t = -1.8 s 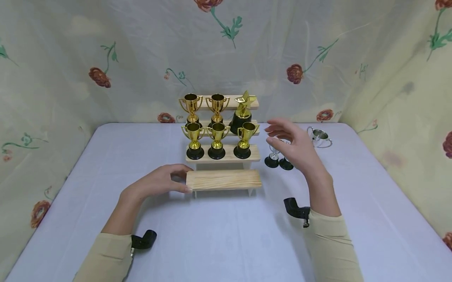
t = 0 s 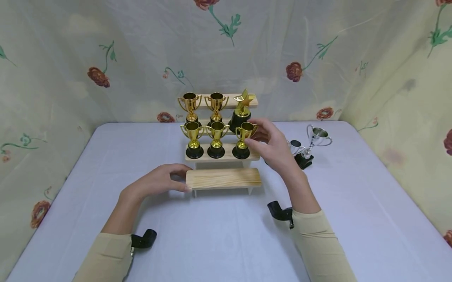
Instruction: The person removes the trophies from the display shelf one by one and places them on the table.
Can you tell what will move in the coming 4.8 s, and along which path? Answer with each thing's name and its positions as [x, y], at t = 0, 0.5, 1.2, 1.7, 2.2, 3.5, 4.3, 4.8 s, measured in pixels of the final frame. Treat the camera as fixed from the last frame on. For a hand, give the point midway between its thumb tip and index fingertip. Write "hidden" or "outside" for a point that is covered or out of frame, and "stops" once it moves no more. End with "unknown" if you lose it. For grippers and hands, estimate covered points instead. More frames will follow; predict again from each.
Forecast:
small gold cup trophy: [243, 140] [250, 139] [271, 141] [278, 146] [281, 159] [280, 165] stops
right hand: [254, 132] [260, 132] [278, 128] [284, 134] [284, 147] [285, 155] [285, 147] [270, 139]

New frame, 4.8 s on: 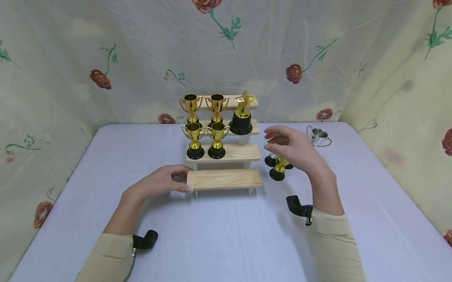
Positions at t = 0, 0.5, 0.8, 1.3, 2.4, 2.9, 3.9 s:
small gold cup trophy: [217, 141] [217, 141] [217, 141] [217, 141] [216, 142] [216, 145] [229, 140]
right hand: [270, 139] [260, 139] [255, 138] [244, 140] [231, 140] [234, 141] [246, 138]

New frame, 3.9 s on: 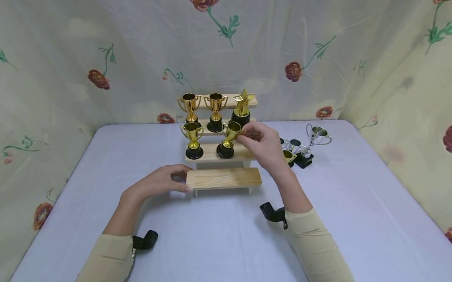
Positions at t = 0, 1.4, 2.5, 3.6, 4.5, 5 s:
small gold cup trophy: [229, 139] [275, 141] [299, 142] [312, 151] [300, 164] [298, 166]
right hand: [246, 137] [289, 133] [312, 132] [324, 141] [311, 154] [308, 157]

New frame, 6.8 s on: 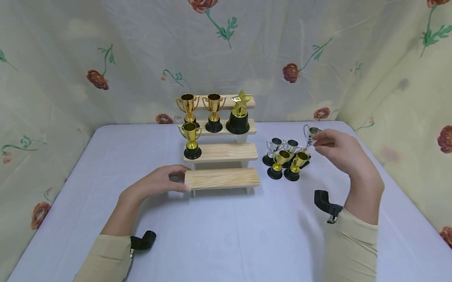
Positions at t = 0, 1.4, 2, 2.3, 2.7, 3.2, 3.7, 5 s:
right hand: [315, 143] [278, 140] [263, 143] [256, 144] [250, 146] [240, 143] [230, 141] [213, 137]

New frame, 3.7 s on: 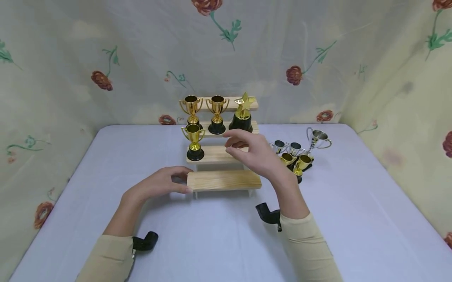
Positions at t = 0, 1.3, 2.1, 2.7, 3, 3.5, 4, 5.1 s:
small gold cup trophy: [194, 143] [194, 143] [195, 142] [193, 143] [193, 142] [195, 144] [204, 143] [241, 141]
right hand: [233, 143] [216, 139] [210, 141] [205, 149] [203, 150] [205, 151] [214, 148] [249, 146]

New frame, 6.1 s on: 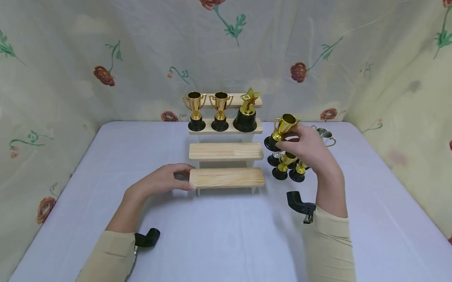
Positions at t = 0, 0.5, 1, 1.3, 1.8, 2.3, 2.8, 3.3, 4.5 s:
small gold cup trophy: [280, 132] [297, 131] [303, 132] [315, 133] [331, 139] [333, 148] [325, 159] [320, 168] [321, 167]
right hand: [283, 139] [298, 137] [304, 138] [314, 139] [329, 144] [330, 153] [324, 164] [321, 173] [326, 161]

